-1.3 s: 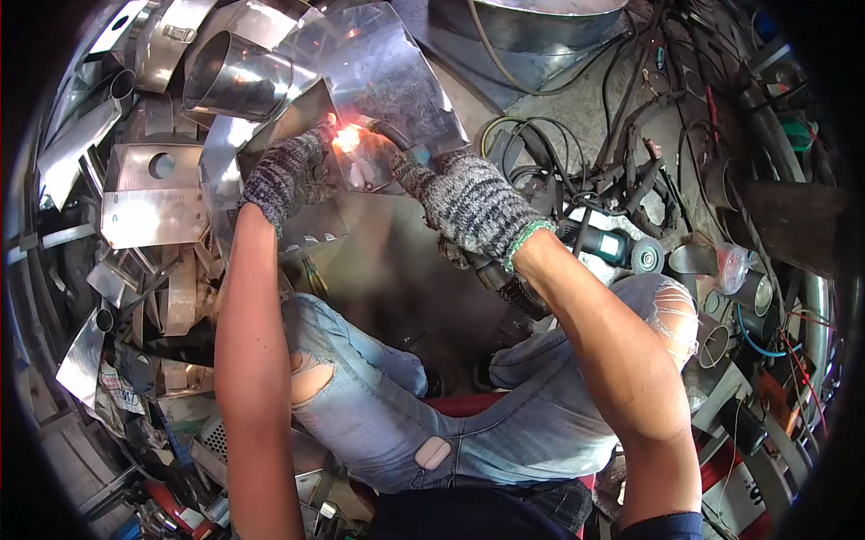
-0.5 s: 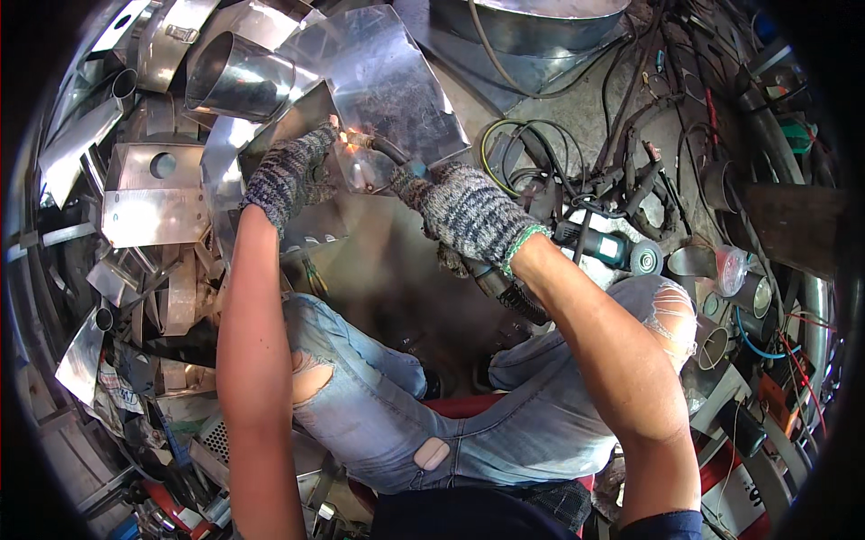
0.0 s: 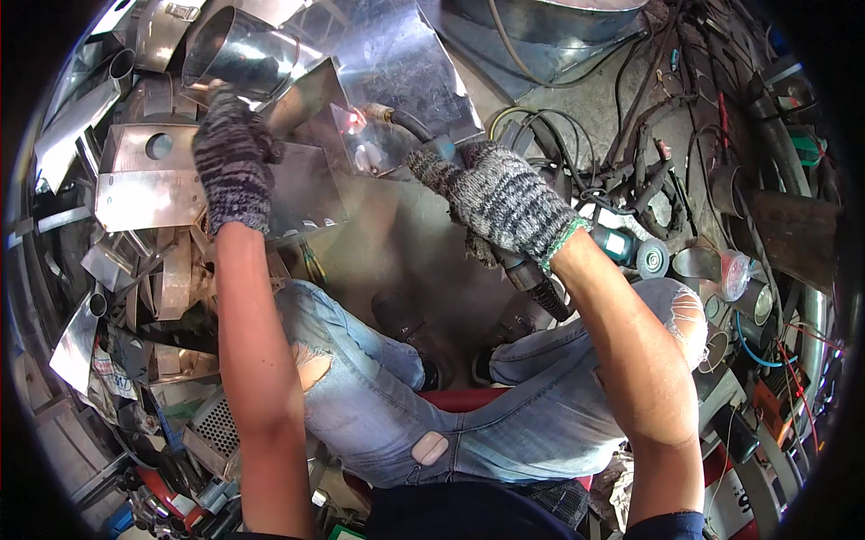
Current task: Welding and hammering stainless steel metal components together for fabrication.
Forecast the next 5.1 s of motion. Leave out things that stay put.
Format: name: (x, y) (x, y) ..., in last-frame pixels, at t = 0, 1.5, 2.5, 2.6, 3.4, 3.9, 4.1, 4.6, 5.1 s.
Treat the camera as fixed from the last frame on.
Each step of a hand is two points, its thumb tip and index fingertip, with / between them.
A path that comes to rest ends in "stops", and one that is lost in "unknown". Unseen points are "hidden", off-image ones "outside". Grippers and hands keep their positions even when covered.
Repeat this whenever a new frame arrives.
MIG welding torch with blue handle: (443, 150) (430, 157) (448, 131) (450, 131) (470, 168) (457, 197) (458, 197) (457, 197) (465, 194)
left hand: (259, 96)/(260, 107) (244, 119)/(223, 113) (215, 98)/(235, 108) (224, 99)/(239, 108) (337, 129)/(320, 130) (335, 131)/(319, 127) (340, 130)/(322, 126) (347, 126)/(325, 131) (346, 125)/(326, 126)
right hand: (436, 185)/(440, 180) (418, 188)/(410, 172) (417, 162)/(443, 164) (422, 144)/(448, 159) (466, 213)/(462, 187) (461, 235)/(447, 212) (451, 238)/(447, 220) (442, 236)/(458, 222) (451, 233)/(450, 212)

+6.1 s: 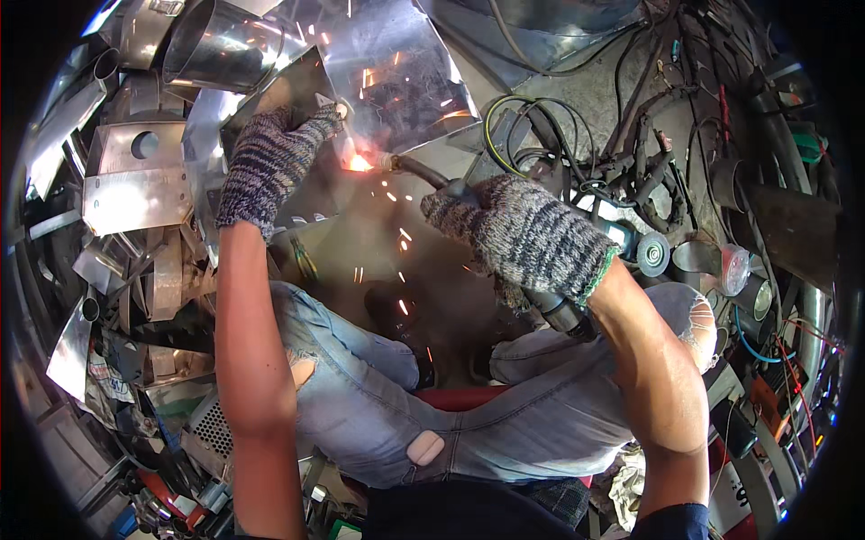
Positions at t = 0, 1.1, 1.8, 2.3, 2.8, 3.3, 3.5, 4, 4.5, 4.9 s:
MIG welding torch with blue handle: (457, 193) (449, 194) (439, 201) (456, 199) (512, 129) (541, 107) (534, 104) (495, 131) (600, 73) (542, 94)
left hand: (324, 119)/(308, 120) (324, 116)/(301, 121) (306, 130)/(291, 137) (335, 115)/(313, 125) (256, 82)/(266, 97) (328, 117)/(322, 124) (331, 119)/(334, 110) (268, 94)/(264, 106) (173, 97)/(179, 104) (179, 250)/(188, 252)
right hand: (451, 240)/(447, 211) (439, 248)/(454, 214) (423, 226)/(452, 246) (439, 234)/(467, 233) (479, 131)/(493, 152) (520, 121)/(526, 147) (504, 118)/(516, 147) (468, 149)/(487, 164) (605, 60)/(585, 93) (520, 79)/(512, 93)

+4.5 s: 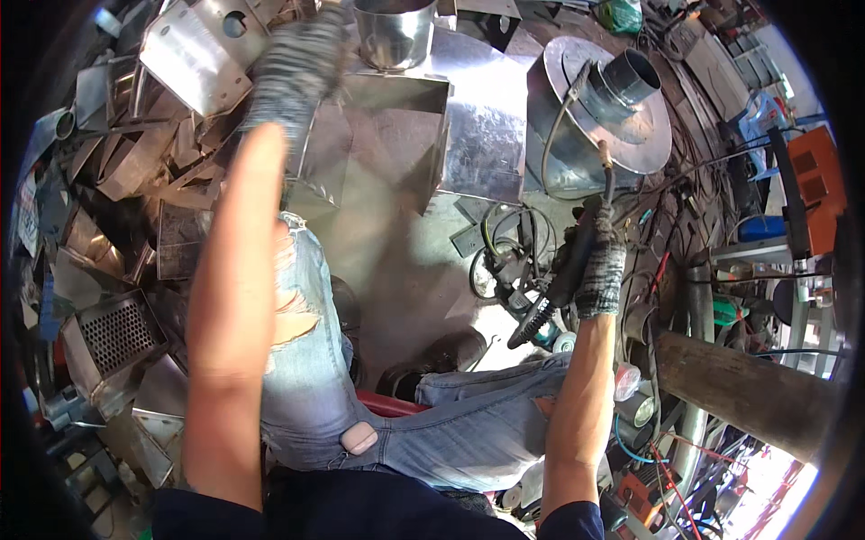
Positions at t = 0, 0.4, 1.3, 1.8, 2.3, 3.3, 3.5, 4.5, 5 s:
MIG welding torch with blue handle: (600, 211) (560, 219) (605, 213) hidden hidden (357, 309) stops
steel hammer with flat handle: hidden hidden hidden (519, 408) (519, 392) (473, 221) (481, 222) (446, 218) (457, 211)
rusty metal block: hidden hidden hidden hidden (76, 194) (290, 136) (274, 139) hidden hidden
left hand: (347, 23)/(334, 30) (191, 142)/(187, 152) (229, 198)/(236, 203) (194, 226)/(203, 220) (101, 176)/(121, 142) (256, 132)/(250, 107) (244, 138)/(236, 112) (446, 226)/(452, 210) (458, 224)/(465, 212)
right hand: (604, 205)/(581, 216) (568, 195)/(548, 197) (584, 223)/(584, 218) (435, 325)/(434, 317) (508, 399)/(513, 390) (481, 188)/(485, 175) (490, 188)/(501, 171) (435, 186)/(483, 147) (443, 191)/(478, 158)

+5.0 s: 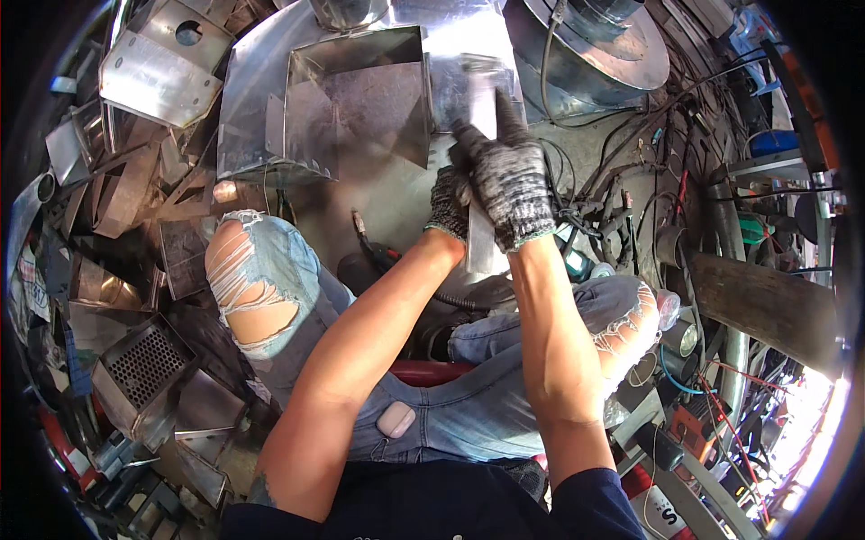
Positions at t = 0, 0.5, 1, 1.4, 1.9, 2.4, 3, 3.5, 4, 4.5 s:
steel hammer with flat handle: (482, 135) (516, 147) (451, 164) (468, 209) (559, 202) (585, 141) (358, 191) (422, 201) (413, 283) (453, 249)
rusty metal block: hidden hidden hidden hidden hidden (386, 119) (266, 98) (275, 105) (272, 113) (295, 111)
left hand: (482, 167)/(487, 154) (497, 172)/(498, 158) (481, 159)/(480, 135) (506, 173)/(508, 152) (496, 188)/(497, 141) (361, 109)/(381, 107) (238, 86)/(253, 75) (230, 91)/(249, 81) (235, 92)/(260, 83) (269, 98)/(273, 89)
right hand: (462, 126)/(492, 91) (499, 125)/(523, 96) (444, 126)/(476, 93) (458, 187)/(488, 129) (518, 165)/(532, 134) (523, 144)/(542, 113) (410, 239)/(420, 174) (435, 233)/(454, 179) (430, 292)/(431, 240) (471, 261)/(472, 251)

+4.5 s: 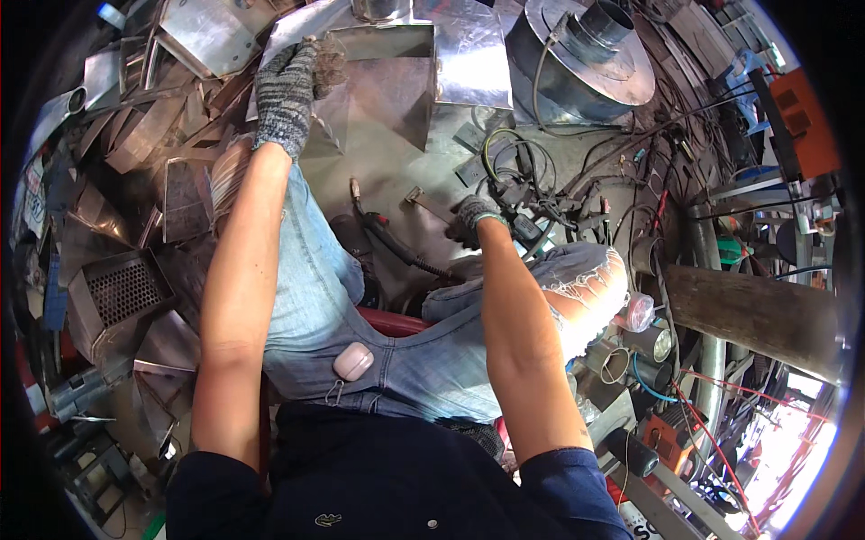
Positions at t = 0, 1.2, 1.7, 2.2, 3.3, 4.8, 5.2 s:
MIG welding torch with blue handle: (383, 234) (526, 97) (504, 106) (507, 105) (505, 104) (513, 100) (531, 96)
left hand: (310, 47)/(312, 45) (522, 166)/(505, 106) (508, 140)/(483, 128) (513, 145)/(476, 123) (507, 169)/(493, 124) (507, 162)/(471, 126) outside
right hand: (450, 237)/(452, 230) (502, 127)/(498, 113) (482, 167)/(479, 163) (478, 155)/(467, 130) (485, 156)/(466, 137) (485, 129)/(479, 109) (506, 111)/(501, 118)

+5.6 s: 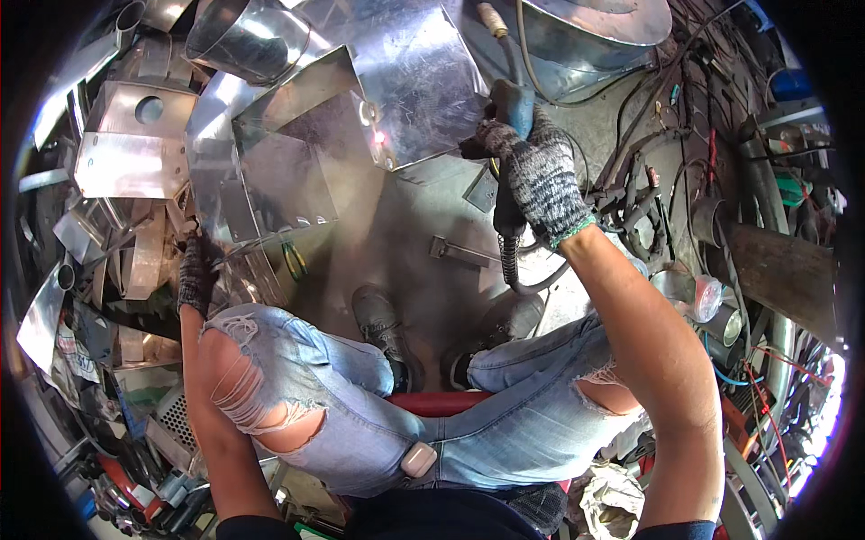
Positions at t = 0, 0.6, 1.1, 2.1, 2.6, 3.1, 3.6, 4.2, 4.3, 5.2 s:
MIG welding torch with blue handle: (514, 107) (614, 71) (335, 239) (344, 271) (338, 273) (330, 278) (322, 294) (323, 291) stops
stainless steel housing with pipe stub: (316, 92) (332, 89) (288, 138) stops
left hand: (193, 235)/(209, 238) (294, 240)/(282, 217) (168, 259)/(170, 236) (354, 356)/(308, 280) (315, 381)/(335, 315) (324, 378)/(349, 319) (301, 379)/(334, 329) (308, 401)/(328, 338) (312, 402)/(333, 335) (327, 401)/(334, 332)
right hand: (489, 127)/(494, 111) (594, 45)/(593, 56) (367, 297)/(339, 244) (405, 320)/(396, 281) (399, 318)/(386, 271) (370, 325)/(361, 283) (362, 335)/(353, 290) (370, 322)/(365, 281) (377, 320)/(369, 281) (375, 334)/(358, 288)

